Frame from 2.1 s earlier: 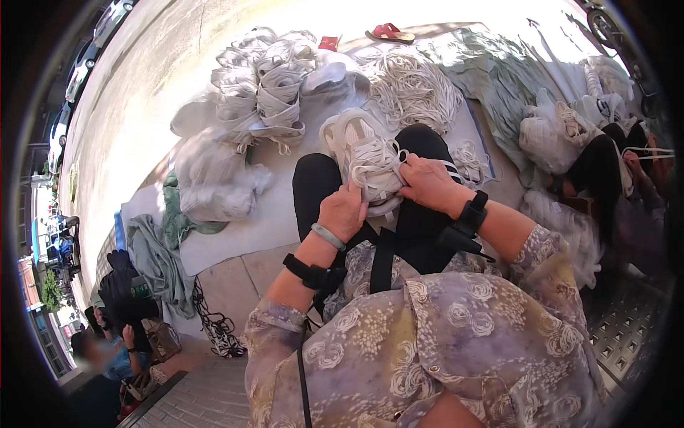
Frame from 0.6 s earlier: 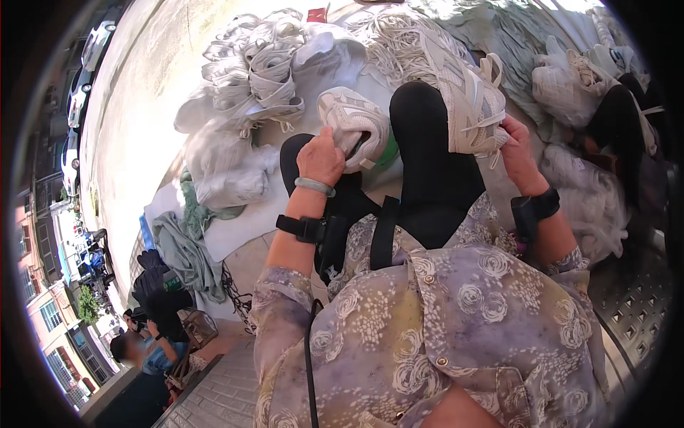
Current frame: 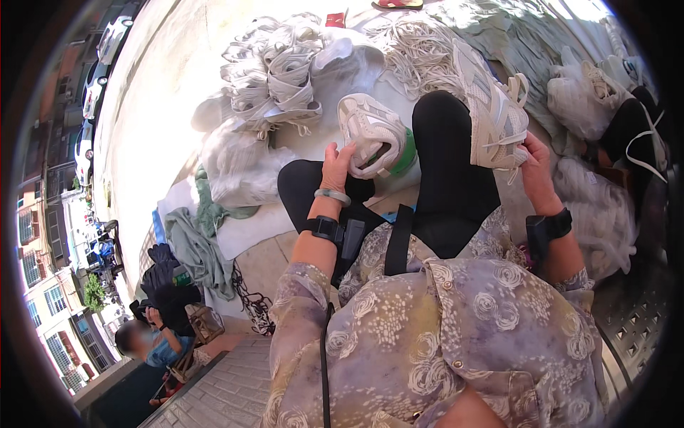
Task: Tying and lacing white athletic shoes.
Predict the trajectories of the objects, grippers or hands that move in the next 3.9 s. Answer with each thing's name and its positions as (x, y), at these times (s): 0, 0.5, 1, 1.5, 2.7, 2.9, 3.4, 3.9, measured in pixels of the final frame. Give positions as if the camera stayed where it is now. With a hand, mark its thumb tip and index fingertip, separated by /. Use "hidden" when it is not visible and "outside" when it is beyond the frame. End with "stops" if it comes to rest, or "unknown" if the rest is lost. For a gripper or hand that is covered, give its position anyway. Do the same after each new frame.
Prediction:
white sneaker upper with laces: (493, 109) (493, 111) (465, 119) (442, 86) (416, 114) (420, 125) (387, 140) (399, 174)
white mesh sneaker upper: (372, 133) (376, 133) (380, 130) (378, 134) (319, 172) (309, 153) (310, 83) (356, 114)
stack of white sneaker uppers: hidden hidden (394, 172) (396, 179) (366, 137) (366, 137) hidden hidden
left hand: (350, 143)/(342, 140) (357, 132)/(369, 133) (377, 137)/(355, 134) (383, 146)/(355, 146) (293, 190)/(304, 173) (279, 167)/(294, 158) (263, 91)/(282, 90) (306, 119)/(319, 117)
right hand: (512, 142)/(504, 132) (515, 145)/(509, 136) (501, 149)/(495, 139) (484, 113)/(476, 106) (443, 124)/(431, 117) (452, 127)/(440, 119) (436, 126)/(431, 122) (411, 130)/(411, 126)

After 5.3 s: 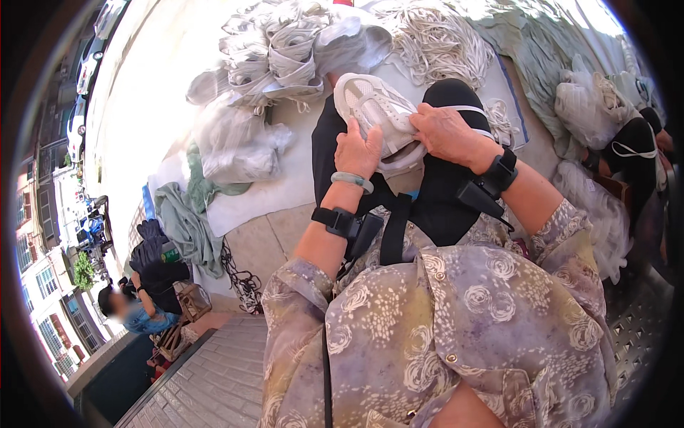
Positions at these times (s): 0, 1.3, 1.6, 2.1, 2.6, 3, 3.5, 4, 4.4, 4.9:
white flat shoelace: (468, 110) (442, 133) (419, 126) (425, 114) (420, 120) (415, 127) (424, 131) (434, 132) (448, 127) (424, 125)
left hand: (377, 129)/(351, 120) (351, 153)/(352, 159) (366, 156)/(354, 149) (381, 159)/(366, 154) (370, 162)/(358, 157) (354, 150)/(351, 155) (379, 156)/(376, 158) (378, 171)/(380, 167) (376, 163)/(377, 160) (414, 146)/(413, 144)
right hand: (417, 137)/(420, 128) (539, 125)/(535, 119) (460, 152)/(467, 134) (413, 151)/(414, 130) (410, 157)/(411, 143) (429, 129)/(430, 116) (432, 136)/(434, 134) (478, 110)/(487, 113) (519, 98)/(527, 103) (419, 135)/(414, 122)

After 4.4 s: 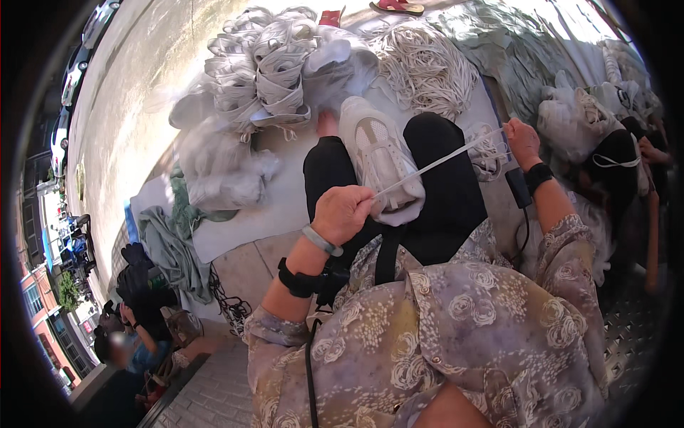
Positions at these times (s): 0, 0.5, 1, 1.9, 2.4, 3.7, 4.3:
white flat shoelace: (438, 162) (419, 171) (390, 165) (383, 148) (381, 148) (379, 148) (377, 152)
left hand: (371, 202)/(372, 199) (408, 186)/(406, 183) (390, 171)/(384, 169) (379, 163)/(365, 154) (377, 163)/(362, 148) (377, 159)/(370, 152) (377, 160)/(371, 155)
right hand: (504, 124)/(511, 128) (414, 177)/(408, 163) (399, 166)/(396, 162) (395, 147)/(400, 148) (395, 152)/(399, 148) (393, 149)/(390, 144) (385, 143)/(382, 140)

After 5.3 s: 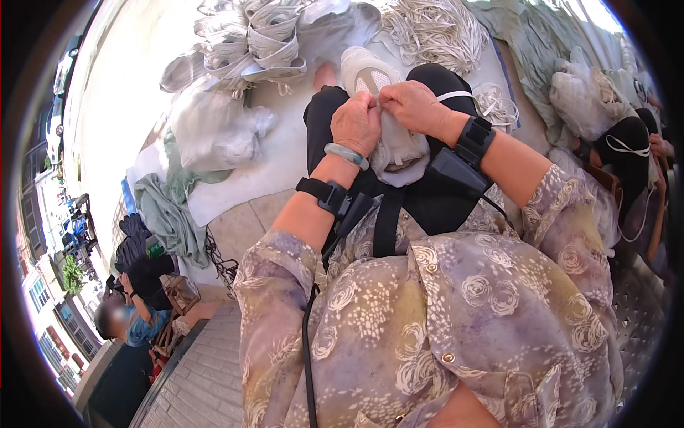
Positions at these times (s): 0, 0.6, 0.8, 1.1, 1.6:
white flat shoelace: (378, 103) (363, 107) (338, 125) (364, 110) (379, 100)
left hand: (377, 107)/(372, 104) (278, 138)/(272, 140) (210, 209)/(205, 213) (294, 144)/(288, 128) (286, 104)/(288, 101)
right hand: (386, 102)/(386, 104) (422, 101)/(412, 90) (422, 101)/(409, 89) (426, 97)/(415, 89) (470, 82)/(463, 76)

